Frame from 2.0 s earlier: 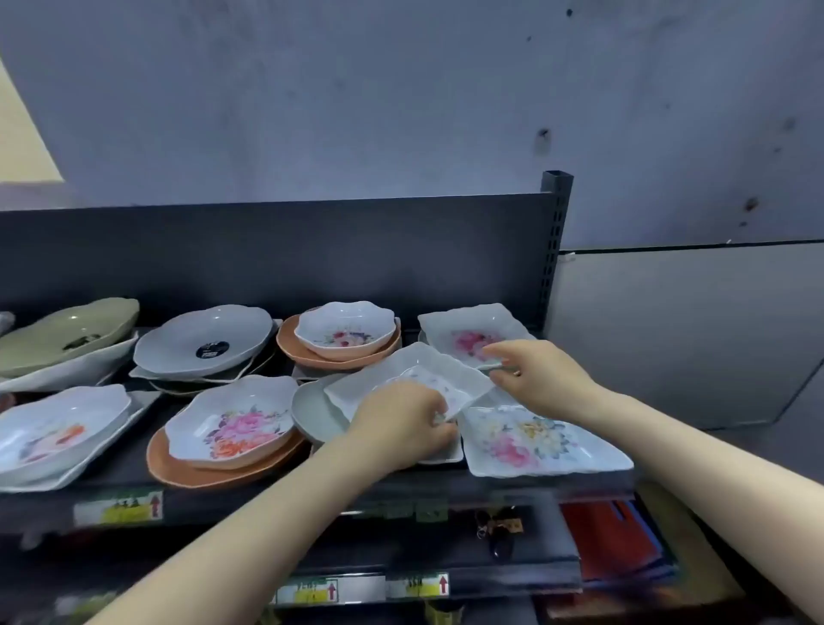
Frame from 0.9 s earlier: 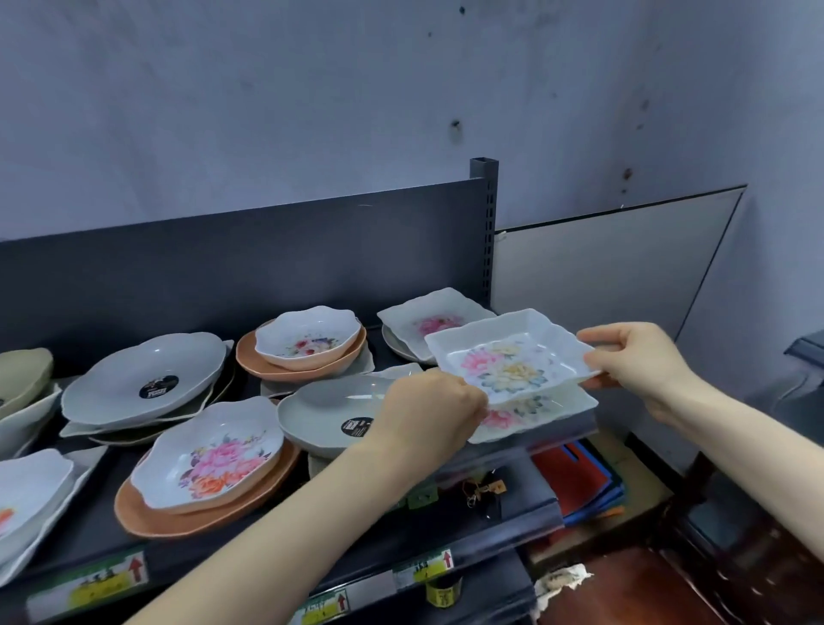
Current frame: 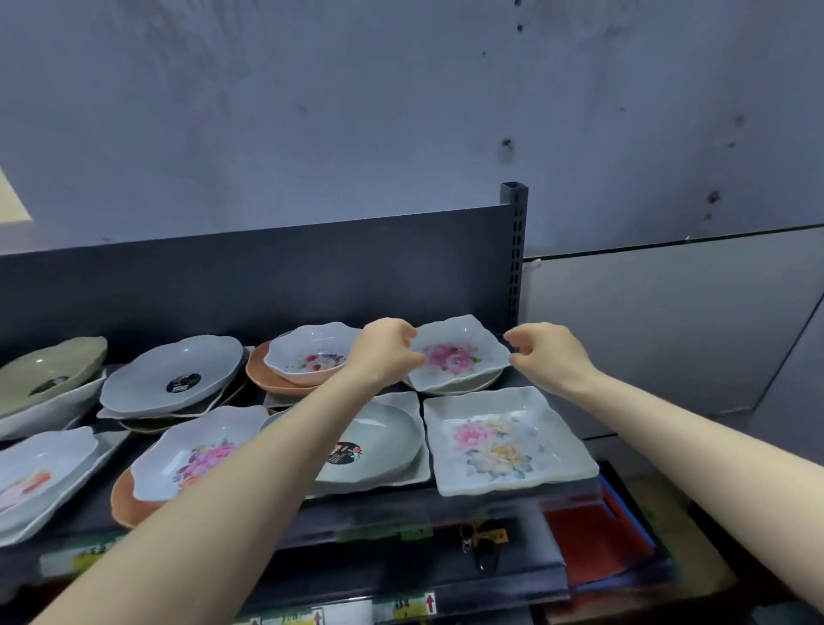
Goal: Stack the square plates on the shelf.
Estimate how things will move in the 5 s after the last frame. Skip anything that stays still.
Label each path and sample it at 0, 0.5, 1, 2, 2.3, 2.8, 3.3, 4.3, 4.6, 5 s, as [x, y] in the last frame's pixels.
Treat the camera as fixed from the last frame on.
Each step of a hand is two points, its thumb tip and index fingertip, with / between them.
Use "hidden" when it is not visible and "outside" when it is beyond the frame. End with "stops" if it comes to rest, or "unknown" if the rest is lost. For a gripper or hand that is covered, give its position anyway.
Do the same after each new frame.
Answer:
square plate with pink roses: [455, 352] [452, 352] [486, 363] [519, 433] [504, 435] stops
grey scalloped round plate: [364, 442] [364, 442] [364, 442] [364, 442] [364, 442] [348, 442] [423, 356] [439, 357] stops
left hand: [414, 356]/[413, 333] [404, 370]/[405, 364] [431, 387]/[429, 382] [418, 423]/[418, 402] [376, 386]/[379, 390] [324, 501]/[328, 483] [389, 411]/[383, 409] [311, 351]/[314, 336] [244, 385]/[256, 371] [160, 419]/[168, 416]
right hand: [522, 358]/[512, 347] [525, 360]/[516, 365] [568, 387]/[552, 385] [585, 441]/[601, 425] [537, 386]/[543, 380] [377, 441]/[373, 430] [484, 319]/[492, 338] [488, 351]/[494, 341] [412, 345]/[402, 338] [365, 346]/[366, 351]

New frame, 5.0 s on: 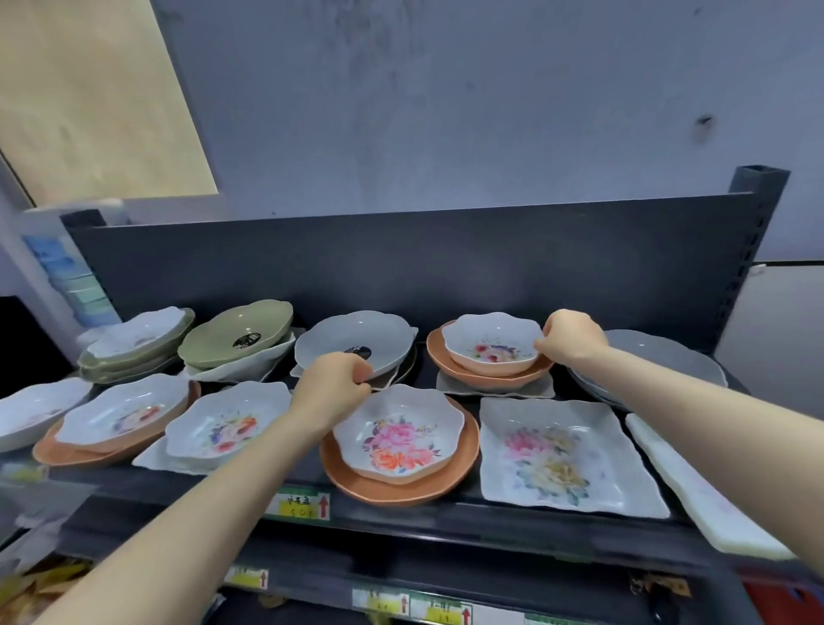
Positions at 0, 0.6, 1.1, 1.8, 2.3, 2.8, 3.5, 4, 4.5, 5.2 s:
square plate with pink and yellow flowers: [563, 456] [563, 456] [563, 456] [563, 456] [563, 456] [563, 456] [583, 450] [626, 398] [772, 462] [753, 480]
white scalloped floral bowl: [493, 343] [487, 336] [400, 381] [393, 425] stops
left hand: [358, 389]/[366, 387] [338, 393]/[347, 400] [347, 366]/[349, 382] [342, 422]/[346, 421] [337, 431]/[329, 431] [495, 417]/[492, 409] [527, 448]/[523, 454] [525, 366]/[535, 365] [640, 447]/[644, 444] [664, 474]/[649, 459]
right hand: [551, 344]/[550, 350] [559, 331]/[556, 339] [481, 371]/[478, 384] [509, 402]/[493, 390] [558, 416]/[540, 414] [609, 431]/[595, 430] [662, 431]/[671, 457] [724, 419]/[730, 428] outside outside

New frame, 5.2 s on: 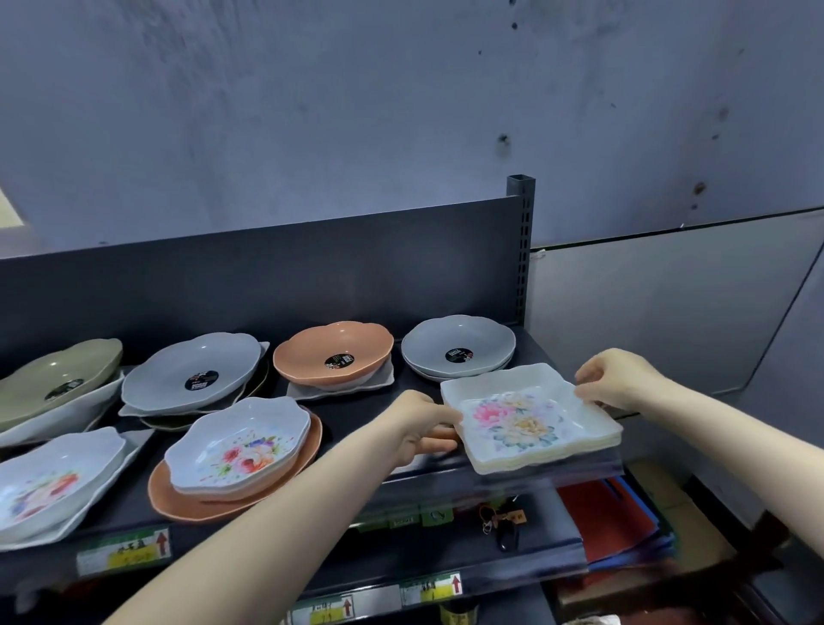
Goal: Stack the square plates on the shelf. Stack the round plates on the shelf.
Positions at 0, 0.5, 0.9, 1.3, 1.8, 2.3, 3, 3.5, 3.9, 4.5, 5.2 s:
square plate with pink and yellow flowers: [527, 414] [525, 419] [536, 419] [466, 421] [439, 411] [421, 409] stops
white scalloped floral bowl: [239, 446] [239, 446] [239, 446] [239, 446] [239, 446] [239, 446] [239, 446] [237, 444] [238, 449] [101, 412] [3, 477]
white scalloped bowl with pink and orange flowers: [237, 492] [237, 492] [237, 492] [237, 492] [237, 492] [237, 492] [237, 492] [222, 493] [227, 495] [102, 464] [27, 522]
left hand: [463, 425]/[452, 416] [432, 379]/[428, 380] [467, 357]/[469, 362] [400, 411]/[399, 417] [373, 432]/[382, 418] [342, 391]/[345, 379] [179, 409]/[187, 389] [168, 457]/[181, 443] [181, 457]/[180, 453] [24, 428]/[49, 416] outside
right hand: [581, 395]/[573, 389] [553, 384]/[556, 377] [578, 387]/[570, 386] [509, 388]/[514, 396] [500, 401]/[494, 387] [490, 368]/[493, 352] [332, 382]/[321, 384] [315, 414]/[316, 419] [309, 433]/[300, 432] [196, 389]/[181, 391] [141, 421]/[126, 428]

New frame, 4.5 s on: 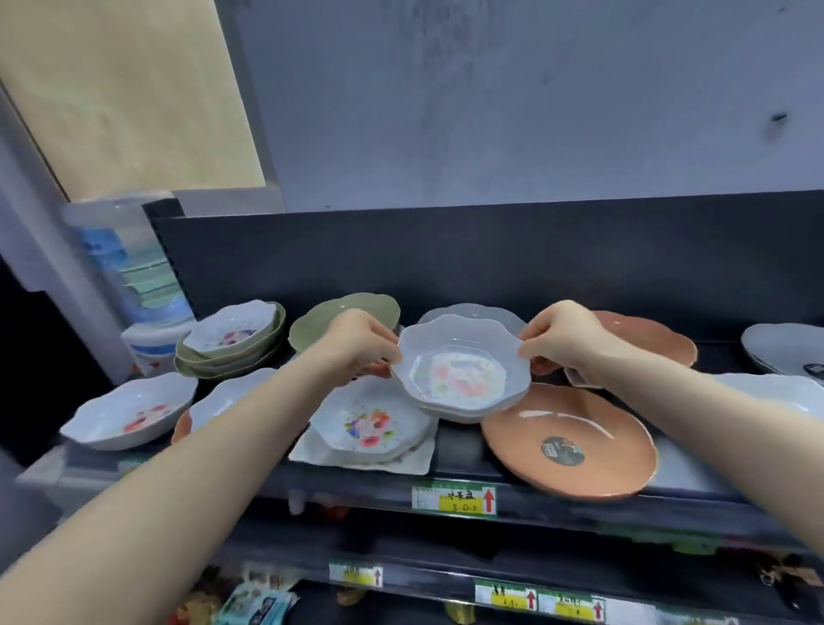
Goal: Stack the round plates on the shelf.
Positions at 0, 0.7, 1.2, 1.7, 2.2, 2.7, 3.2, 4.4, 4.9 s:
white scalloped floral bowl: [461, 365] [367, 408] stops
white scalloped bowl with pink and orange flowers: [463, 414] [377, 449] hidden hidden hidden hidden hidden hidden hidden
orange scalloped round plate: [644, 341] [644, 341] [644, 341] [618, 342] [577, 419] [564, 434] stops
green scalloped round plate: [337, 316] [337, 316] [337, 316] [337, 316] [337, 316] [337, 316] [337, 316] [363, 322] [408, 294]
left hand: [389, 366]/[400, 359] [323, 386]/[334, 385] [482, 352]/[488, 343] [497, 383]/[498, 372] [497, 407]/[493, 396] [481, 406]/[478, 393] [343, 371]/[348, 362] [290, 328]/[304, 324] [334, 288]/[333, 266]
right hand: [533, 359]/[520, 358] [465, 379]/[451, 383] [646, 334]/[628, 323] [706, 350]/[687, 345] [667, 401]/[630, 399] [617, 406]/[597, 397] [531, 361]/[512, 356] [396, 314]/[399, 334] [447, 321]/[437, 313]

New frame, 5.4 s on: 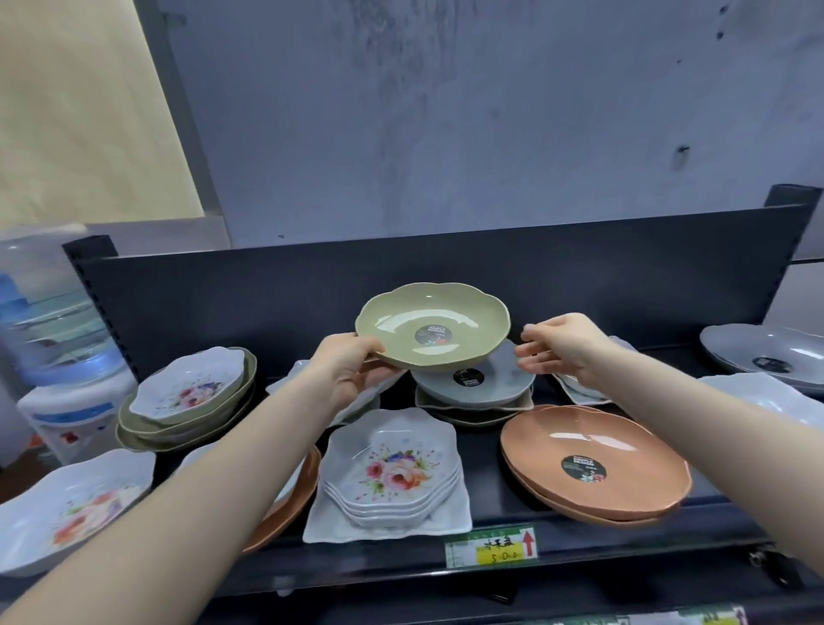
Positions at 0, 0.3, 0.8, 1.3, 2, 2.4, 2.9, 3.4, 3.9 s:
green scalloped round plate: [433, 326] [394, 340] [369, 351] [396, 357] [519, 433] [498, 447] [386, 443] [158, 494] [94, 506]
grey scalloped round plate: [474, 378] [481, 369] [487, 368] [535, 323] [510, 378] [486, 388] [379, 384] [169, 418] [118, 430]
white scalloped floral bowl: [238, 470] [238, 470] [238, 470] [238, 470] [238, 470] [238, 470] [238, 470] [238, 470] [225, 487]
left hand: [386, 358]/[390, 346] [356, 373]/[359, 360] [334, 382]/[335, 369] [364, 385]/[361, 368] [465, 395]/[476, 399] [450, 438]/[461, 413] [329, 445]/[340, 421] [70, 497]/[88, 458] outside/[20, 469]
right hand: [526, 335]/[522, 343] [540, 372]/[546, 376] [560, 375]/[553, 372] [619, 343]/[603, 347] [590, 382]/[577, 388] [561, 392]/[565, 400] [457, 370]/[455, 395] [315, 436]/[304, 452] [297, 448]/[294, 448]

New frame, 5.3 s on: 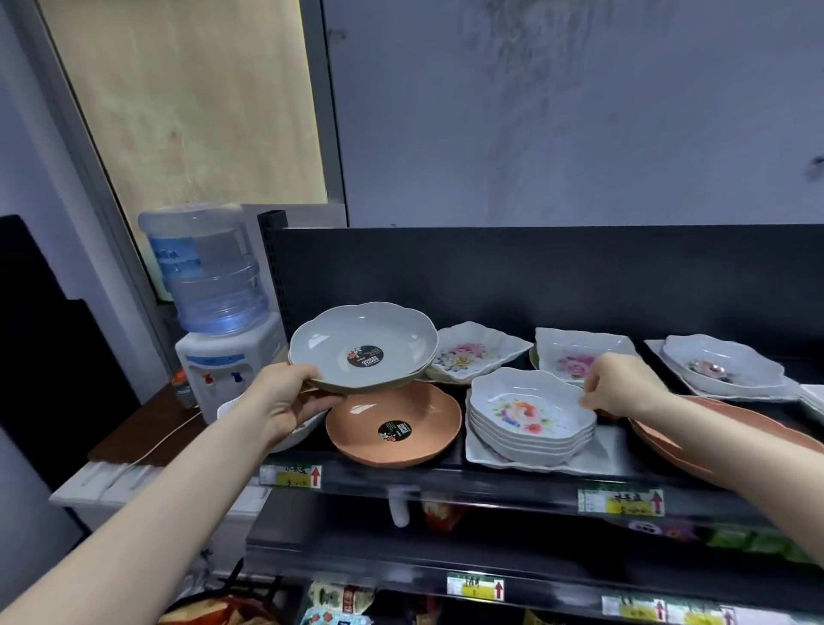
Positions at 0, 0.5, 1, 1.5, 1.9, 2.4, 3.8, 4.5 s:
green scalloped round plate: [364, 388] [341, 399] [328, 401] [332, 376] [398, 340] [559, 347] [712, 407] [811, 322]
grey scalloped round plate: [364, 344] [341, 354] [330, 357] [335, 332] [402, 296] [564, 303] [715, 352] outside
orange scalloped round plate: [394, 423] [394, 423] [387, 424] [388, 419] [461, 380] [682, 361] [725, 437] [725, 437]
left hand: [322, 381]/[326, 368] [299, 395]/[306, 382] [288, 394]/[293, 381] [293, 367]/[296, 356] [359, 329]/[366, 321] [519, 335]/[526, 332] [665, 373]/[672, 352] [768, 328]/[770, 324]
right hand: [596, 403]/[602, 405] [457, 417]/[449, 421] [449, 435]/[443, 436] [462, 419]/[456, 417] [548, 394]/[536, 394] [794, 386]/[787, 387] [808, 381]/[817, 379] outside

